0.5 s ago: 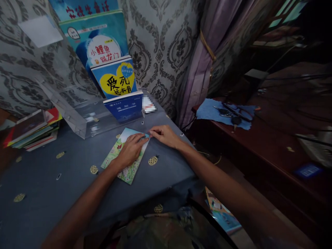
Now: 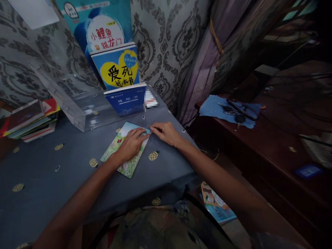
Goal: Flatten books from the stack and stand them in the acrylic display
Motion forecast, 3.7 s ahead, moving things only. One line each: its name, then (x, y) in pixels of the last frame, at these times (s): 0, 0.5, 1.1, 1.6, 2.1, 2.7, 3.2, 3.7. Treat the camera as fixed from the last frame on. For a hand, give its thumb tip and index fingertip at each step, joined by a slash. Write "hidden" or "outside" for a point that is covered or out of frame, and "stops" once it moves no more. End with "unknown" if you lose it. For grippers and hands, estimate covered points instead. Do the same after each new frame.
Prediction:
left hand: (141, 140)/(151, 136) (130, 157)/(142, 155) (117, 187)/(132, 176) (114, 185)/(127, 175) (105, 164)/(112, 156) (119, 139)/(119, 134) (122, 133)/(117, 138) (116, 129)/(114, 134)
right hand: (151, 129)/(149, 133) (150, 132)/(148, 134) (135, 180)/(125, 176) (132, 185)/(123, 179) (115, 177)/(109, 170) (145, 145)/(143, 136) (147, 143)/(148, 128) (144, 135)/(145, 133)

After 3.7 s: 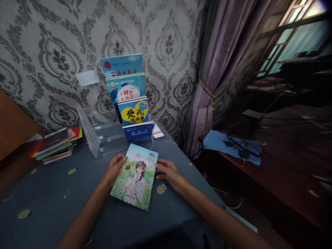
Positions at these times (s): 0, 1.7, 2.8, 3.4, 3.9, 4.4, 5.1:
pale green book with girl illustration: (135, 176) (137, 130) stops
left hand: (129, 156)/(125, 161) (126, 127)/(125, 127) (125, 129)/(126, 128) stops
right hand: (152, 164)/(152, 162) (149, 124)/(148, 123) (150, 124)/(149, 123) (149, 123)/(146, 122) (149, 123)/(147, 122) (151, 121)/(149, 115) (150, 109)/(146, 103)

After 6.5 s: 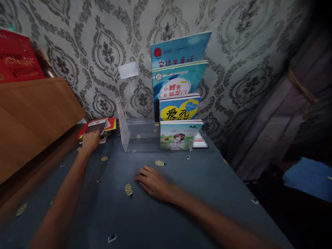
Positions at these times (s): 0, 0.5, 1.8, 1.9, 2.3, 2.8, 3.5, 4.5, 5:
dark blue book with brown back cover: (95, 129) (95, 136) (105, 178) (108, 182) (135, 197) (183, 200) (184, 198) (183, 196) (182, 195)
left hand: (99, 136)/(100, 134) (96, 146)/(100, 135) (106, 163)/(107, 157) (109, 166)/(109, 158) (135, 175)/(135, 164) (170, 172)/(170, 162) (172, 175)/(173, 165) stops
right hand: (139, 182)/(136, 182) (138, 182)/(136, 182) (144, 185)/(140, 183) (147, 185)/(143, 183) (167, 181)/(161, 178) (189, 168)/(180, 162) (176, 183)/(172, 164) (181, 179)/(179, 164) (184, 188)/(182, 171)

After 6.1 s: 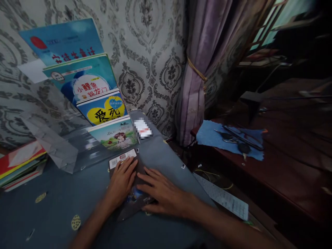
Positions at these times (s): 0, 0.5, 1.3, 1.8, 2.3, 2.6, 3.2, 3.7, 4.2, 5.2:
left hand: (133, 171)/(138, 161) (133, 172)/(140, 164) (137, 203)/(145, 191) (133, 213)/(146, 203) (114, 234)/(127, 217) (105, 240)/(117, 222) (105, 240)/(117, 223) (104, 240)/(116, 224) (99, 240)/(111, 231) (107, 203)/(123, 197)
right hand: (143, 212)/(134, 188) (143, 208)/(135, 189) (152, 206)/(145, 194) (153, 205)/(145, 197) (153, 213)/(142, 204) (136, 231)/(126, 225) (109, 182)/(105, 175) (110, 183)/(105, 176) (111, 212)/(106, 197) (148, 194)/(140, 185)

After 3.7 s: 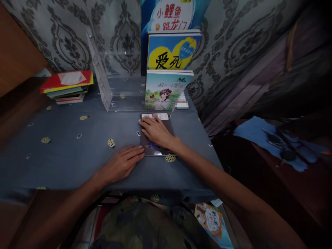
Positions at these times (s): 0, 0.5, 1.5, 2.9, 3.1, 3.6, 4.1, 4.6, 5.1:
dark blue book with brown back cover: (158, 135) (158, 135) (160, 134) (172, 128) (171, 120) (162, 136) (159, 137) stops
left hand: (135, 160)/(147, 156) (133, 158)/(141, 158) (138, 142)/(154, 142) (151, 128)/(155, 122) (155, 114)/(154, 112) (155, 114)/(149, 116) (148, 119)/(146, 116) (150, 125)/(153, 118) (149, 124)/(152, 117)
right hand: (142, 129)/(138, 123) (142, 147)/(138, 137) (178, 148)/(171, 140) (190, 144)/(193, 125) (188, 131)/(181, 126) (173, 128)/(174, 134) (172, 129)/(173, 127) (154, 128)/(149, 121) (152, 128)/(148, 119)

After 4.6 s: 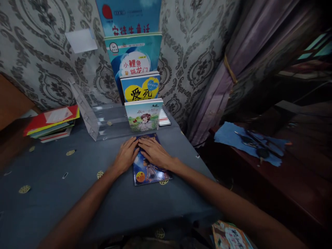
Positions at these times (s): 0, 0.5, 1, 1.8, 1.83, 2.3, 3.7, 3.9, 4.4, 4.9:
dark blue book with brown back cover: (149, 161) (150, 162) (150, 161) (149, 159) (148, 159) (149, 156) (140, 156) stops
left hand: (138, 148)/(140, 141) (137, 148)/(139, 140) (138, 148)/(139, 141) (160, 154)/(162, 147) (160, 154)/(162, 146) (158, 169)/(168, 169) (128, 174)/(137, 171) (148, 162)/(147, 158) (160, 153)/(153, 150) (160, 150)/(153, 150)
right hand: (141, 151)/(136, 145) (140, 152)/(135, 143) (151, 142)/(146, 138) (155, 134)/(149, 131) (155, 134)/(149, 131) (154, 136)/(148, 133) (157, 131)/(155, 137) (158, 128)/(156, 136) (160, 128)/(157, 135) (162, 127)/(158, 135)

